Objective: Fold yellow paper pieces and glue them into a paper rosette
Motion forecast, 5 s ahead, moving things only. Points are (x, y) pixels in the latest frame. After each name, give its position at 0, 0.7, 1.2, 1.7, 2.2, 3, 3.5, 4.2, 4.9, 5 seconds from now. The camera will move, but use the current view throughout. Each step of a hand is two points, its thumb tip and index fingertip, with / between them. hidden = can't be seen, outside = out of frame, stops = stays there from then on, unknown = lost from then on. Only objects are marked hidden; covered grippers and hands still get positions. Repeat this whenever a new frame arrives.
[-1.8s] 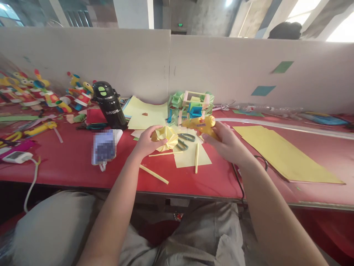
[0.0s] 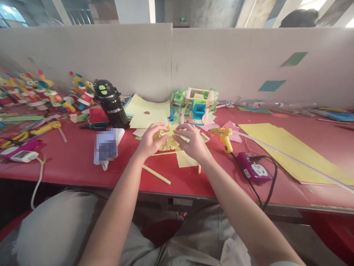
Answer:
yellow paper rosette: (169, 137) (169, 136) (170, 135) (171, 134) (172, 132) (173, 125) (171, 123) (174, 124) (167, 123) (165, 123)
left hand: (168, 135)/(168, 132) (171, 136)/(171, 132) (164, 131)/(163, 121) (167, 136)/(170, 136) (167, 137)/(172, 141) (175, 139)/(168, 143) (169, 136)/(164, 145) (168, 133)/(165, 130) (158, 129)/(157, 134) (154, 129)/(153, 134)
right hand: (174, 135)/(170, 134) (174, 136)/(171, 136) (180, 131)/(178, 134) (180, 131)/(178, 134) (178, 133)/(178, 135) (180, 130)/(179, 137) (178, 134)/(180, 143) (184, 131)/(184, 136) (179, 135)/(176, 133) (180, 134)/(178, 130)

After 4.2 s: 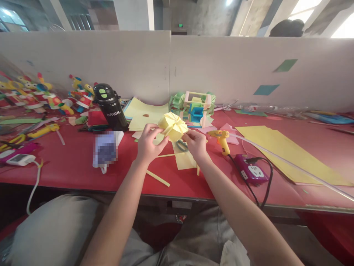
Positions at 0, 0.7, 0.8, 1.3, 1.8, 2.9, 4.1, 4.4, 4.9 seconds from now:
yellow paper rosette: (173, 127) (166, 126) (164, 126) (171, 131) (171, 130) (156, 129) (155, 127) (163, 131) (166, 135)
thin yellow paper stick: (164, 155) (164, 155) (164, 155) (164, 155) (164, 155) (165, 157) (170, 138) (173, 138) (178, 137)
left hand: (167, 136)/(164, 133) (157, 132)/(156, 137) (154, 132)/(153, 136) (158, 133)/(157, 138) (158, 134)/(157, 139) (154, 129)/(145, 124) (157, 132)/(147, 120) (167, 138)/(158, 122) (155, 130)/(156, 127)
right hand: (183, 134)/(183, 139) (178, 137)/(175, 136) (179, 137)/(177, 133) (183, 138)/(181, 136) (185, 137)/(184, 138) (170, 153)/(170, 154) (175, 139)/(175, 145) (173, 140)/(174, 140) (177, 136)/(181, 139)

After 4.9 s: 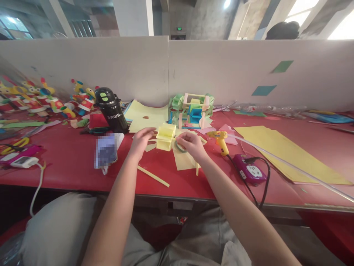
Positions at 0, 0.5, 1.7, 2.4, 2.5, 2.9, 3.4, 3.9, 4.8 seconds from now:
yellow paper rosette: (165, 137) (165, 138) (170, 136) (172, 139) (172, 137) (170, 138) (171, 140) (173, 131) (171, 140)
thin yellow paper stick: (175, 138) (175, 136) (177, 134) (163, 135) (162, 135) (161, 135) (161, 136) (163, 134) (162, 137)
left hand: (154, 132)/(155, 129) (159, 134)/(157, 132) (159, 133)/(157, 133) (160, 134)/(159, 134) (159, 133)/(158, 135) (158, 131)/(156, 139) (157, 130)/(154, 143) (159, 133)/(158, 134) (155, 130)/(152, 143)
right hand: (176, 137)/(179, 140) (181, 132)/(182, 134) (180, 135)/(179, 133) (183, 130)/(183, 140) (182, 132)/(181, 135) (179, 136)/(180, 135) (181, 132)/(184, 144) (183, 133)/(183, 134) (185, 129)/(187, 143)

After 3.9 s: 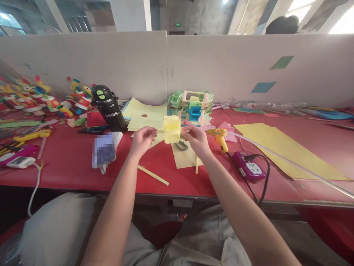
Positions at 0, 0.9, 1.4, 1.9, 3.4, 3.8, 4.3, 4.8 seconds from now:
yellow paper rosette: (172, 129) (171, 138) (172, 128) (166, 134) (168, 131) stops
thin yellow paper stick: (162, 132) (161, 135) (163, 131) (174, 133) (180, 131) stops
left hand: (158, 131)/(157, 133) (154, 128)/(152, 141) (156, 130)/(155, 130) (151, 130)/(151, 133) (140, 129)/(138, 126) (134, 125)/(134, 122) (135, 124)/(131, 118) (128, 110)/(128, 108)
right hand: (182, 130)/(183, 132) (185, 127)/(187, 140) (185, 128)/(185, 128) (182, 129)/(184, 133) (184, 128)/(183, 139) stops

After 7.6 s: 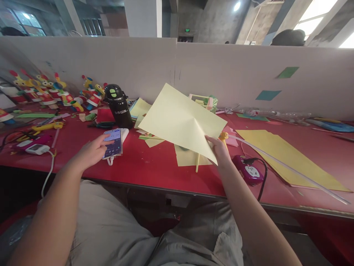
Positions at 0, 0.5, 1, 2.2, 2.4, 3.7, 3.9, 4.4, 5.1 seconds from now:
plain pale yellow paper sheet: (181, 122) (173, 136) (172, 151) (174, 144) (173, 142) (170, 149) (173, 145) (175, 146) (173, 144)
left hand: (106, 146)/(109, 137) (116, 128)/(120, 127) (149, 145)/(147, 141) (119, 135)/(121, 130) (139, 137)/(145, 135) (156, 157)/(156, 140) (165, 154)/(164, 137) (169, 142)/(167, 136) (148, 142)/(148, 132)
right hand: (205, 136)/(203, 133) (198, 140)/(197, 140) (194, 145)/(193, 143) (196, 141)/(195, 139) (196, 140)/(195, 139) unknown

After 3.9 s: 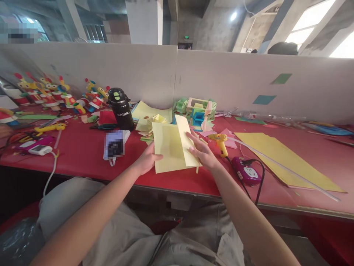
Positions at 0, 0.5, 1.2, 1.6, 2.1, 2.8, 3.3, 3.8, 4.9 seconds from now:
plain pale yellow paper sheet: (174, 146) (176, 147) (174, 145) (177, 138) (167, 147) (175, 168) (174, 173) (178, 183) (182, 185)
left hand: (167, 155)/(166, 139) (171, 143)/(168, 137) (151, 143)/(150, 134) (158, 140)/(160, 136) (150, 130)/(157, 132) (181, 154)/(177, 144) (171, 140)/(170, 140) (170, 144)/(166, 140) (170, 141)/(167, 142)
right hand: (189, 146)/(186, 133) (188, 146)/(182, 135) (198, 142)/(199, 139) (199, 141)/(200, 137) (185, 164)/(179, 155) (184, 144)/(180, 141) (176, 147)/(175, 142) stops

